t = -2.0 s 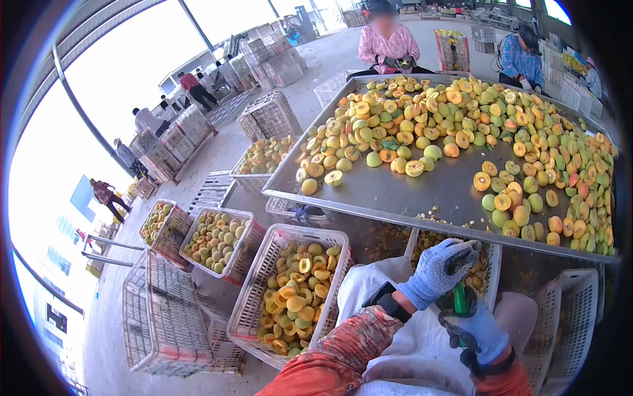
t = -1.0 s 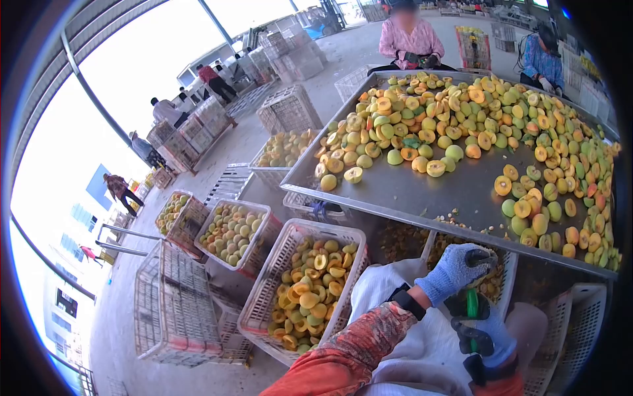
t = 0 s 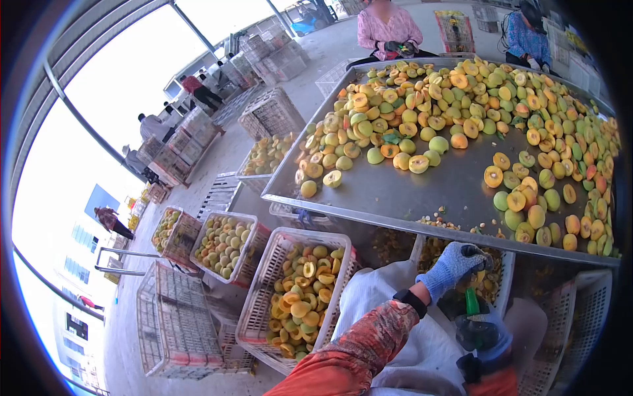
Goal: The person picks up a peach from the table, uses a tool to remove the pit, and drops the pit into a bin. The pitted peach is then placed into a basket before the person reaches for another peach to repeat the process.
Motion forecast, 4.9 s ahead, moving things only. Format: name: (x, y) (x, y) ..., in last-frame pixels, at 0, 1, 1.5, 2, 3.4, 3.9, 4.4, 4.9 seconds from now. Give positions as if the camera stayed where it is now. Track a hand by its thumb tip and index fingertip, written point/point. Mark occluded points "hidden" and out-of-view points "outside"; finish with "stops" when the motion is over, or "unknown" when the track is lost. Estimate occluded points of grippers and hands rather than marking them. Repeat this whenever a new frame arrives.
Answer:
green-handled pitting tool: (472, 302) (491, 270) (452, 312) (427, 300) (497, 304) (555, 298) (562, 217) (526, 155)
yellow peach half: (479, 261) (450, 251) (448, 289) (392, 275) hidden hidden hidden hidden
left hand: (481, 262)/(482, 262) (442, 237)/(453, 227) (448, 277)/(455, 254) (375, 255)/(407, 249) (282, 285)/(283, 279) (223, 184)/(224, 178) (389, 139)/(377, 128) (396, 125)/(392, 124)
right hand: (465, 320)/(458, 305) (484, 279)/(490, 276) (457, 294)/(444, 298) (419, 315)/(425, 302) (486, 316)/(492, 302) (542, 308)/(550, 293) (557, 229)/(562, 211) (525, 165)/(524, 156)

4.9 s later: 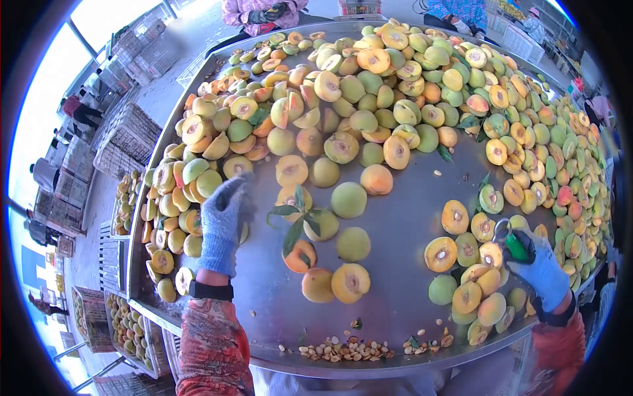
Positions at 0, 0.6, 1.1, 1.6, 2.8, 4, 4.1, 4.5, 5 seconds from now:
green-handled pitting tool: (513, 244) (295, 55) (288, 139) (414, 277) outside outside outside outside outside
yellow peach half: hidden hidden hidden hidden (375, 322) outside outside outside outside
left hand: (249, 193)/(245, 181) (185, 149)/(189, 146) (269, 209)/(270, 188) (358, 307)/(366, 276) (382, 345)/(396, 317) outside outside outside outside
right hand: (509, 267)/(507, 238) (289, 71)/(294, 67) (293, 157)/(281, 137) (421, 293)/(412, 272) outside outside outside outside outside

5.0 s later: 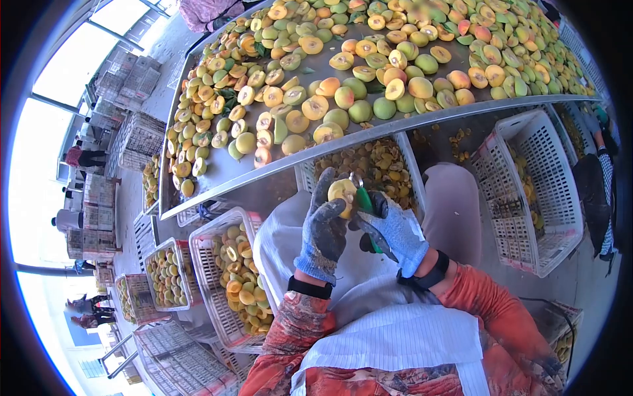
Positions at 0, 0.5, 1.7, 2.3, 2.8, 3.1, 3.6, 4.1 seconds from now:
green-handled pitting tool: (364, 200) (362, 220) (327, 259) (311, 255) (319, 257) (337, 229) (340, 198) (332, 227)
yellow peach half: (342, 197) (337, 209) (309, 251) (280, 223) (302, 220) (320, 187) (316, 201) (308, 214)
left hand: (327, 196)/(330, 175) (324, 197)/(335, 188) (298, 239)/(300, 222) (276, 222)/(270, 207) (296, 210)/(299, 200) (296, 170)/(305, 167) (295, 199)/(304, 173) (281, 197)/(309, 187)
right hand: (357, 217)/(358, 198) (363, 237)/(372, 213) (326, 272)/(328, 264) (314, 281)/(308, 255) (326, 284)/(317, 259) (357, 256)/(336, 239) (337, 206)/(334, 191) (342, 244)/(341, 217)

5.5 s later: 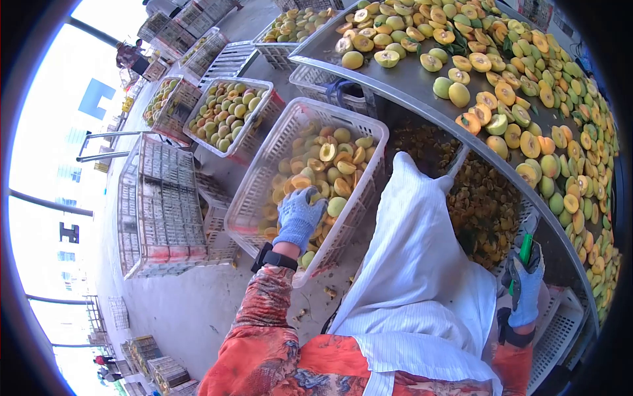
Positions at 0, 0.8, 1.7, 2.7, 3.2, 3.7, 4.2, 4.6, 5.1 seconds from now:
green-handled pitting tool: (526, 246) (499, 221) (509, 236) (501, 243) (508, 252) (528, 234) (525, 261) (524, 246) (523, 246)
orange peach half: (468, 124) (468, 124) (468, 124) (468, 124) (477, 125) (511, 190) (532, 218) (385, 154) hidden
left hand: (332, 195)/(322, 184) (279, 230)/(265, 218) (334, 238)/(330, 235) (337, 199)/(334, 197) (479, 134)/(473, 117) (514, 157)/(521, 168) (541, 191)/(538, 195) (398, 151)/(397, 139) (479, 126)/(490, 111)
right hand: (515, 254)/(523, 238) (490, 227)/(496, 217) (502, 246)/(505, 238) (493, 249)/(502, 238) (501, 261)/(510, 249) (523, 249)/(527, 248) (538, 252)/(515, 257) (523, 253)/(520, 256) (519, 258)/(522, 254)

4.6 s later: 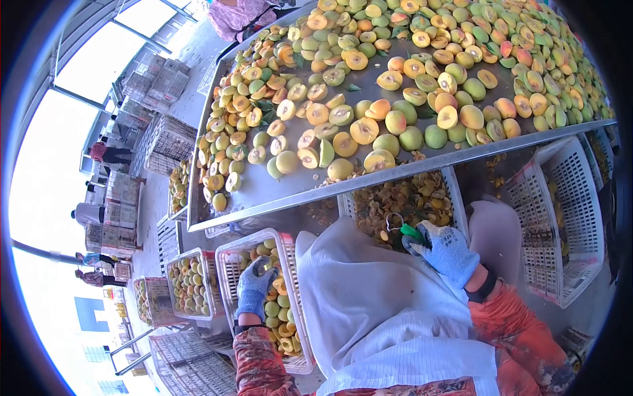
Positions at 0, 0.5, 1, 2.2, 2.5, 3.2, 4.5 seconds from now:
green-handled pitting tool: (408, 231) (417, 224) (358, 256) (354, 286) (359, 280) (358, 294) (382, 251)
yellow-orange peach half: (309, 157) (307, 156) (315, 236) (339, 272) (337, 270) (345, 281) (356, 234)
left hand: (267, 260)/(263, 251) (313, 171)/(312, 149) (295, 222)/(312, 208) (319, 262)/(330, 247) (309, 254)/(341, 243) (329, 272)/(338, 256) (357, 221)/(350, 209)
right hand: (409, 240)/(415, 239) (418, 239)/(423, 229) (368, 274)/(373, 248) (355, 295)/(361, 306) (360, 297)/(375, 279) (363, 307)/(363, 308) (386, 280)/(386, 249)

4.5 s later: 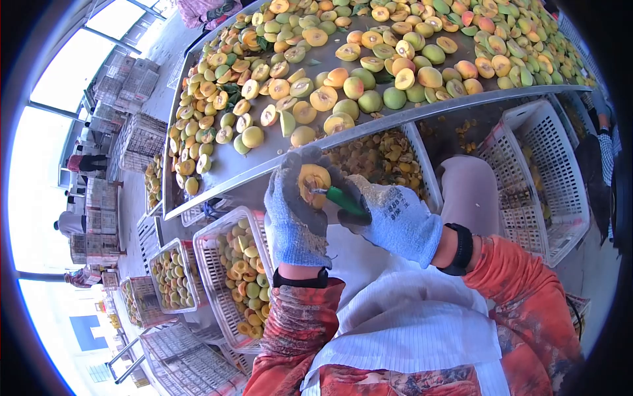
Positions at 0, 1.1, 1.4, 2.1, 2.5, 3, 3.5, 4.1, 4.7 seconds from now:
green-handled pitting tool: (341, 198) (357, 196) (372, 202) (372, 190) (374, 196) (364, 209) (371, 215) (364, 168) (349, 206)
yellow-orange peach half: (314, 184) (340, 177) (351, 187) (354, 168) (355, 177) (350, 173) (324, 164) (357, 184) (333, 196)
left hand: (312, 169)/(306, 161) (335, 143)/(340, 141) (337, 146)/(346, 151) (339, 128)/(352, 132) (352, 143)/(357, 152) (339, 136)/(358, 146) (297, 133)/(322, 134) (344, 171)/(363, 162) (311, 175)/(334, 163)
right hand: (348, 227)/(345, 196) (371, 225)/(364, 194) (388, 221)/(380, 191) (390, 211)/(385, 184) (386, 221)/(379, 189) (368, 231)/(371, 201) (376, 236)/(373, 216) (362, 184)/(359, 159) (364, 223)/(361, 194)

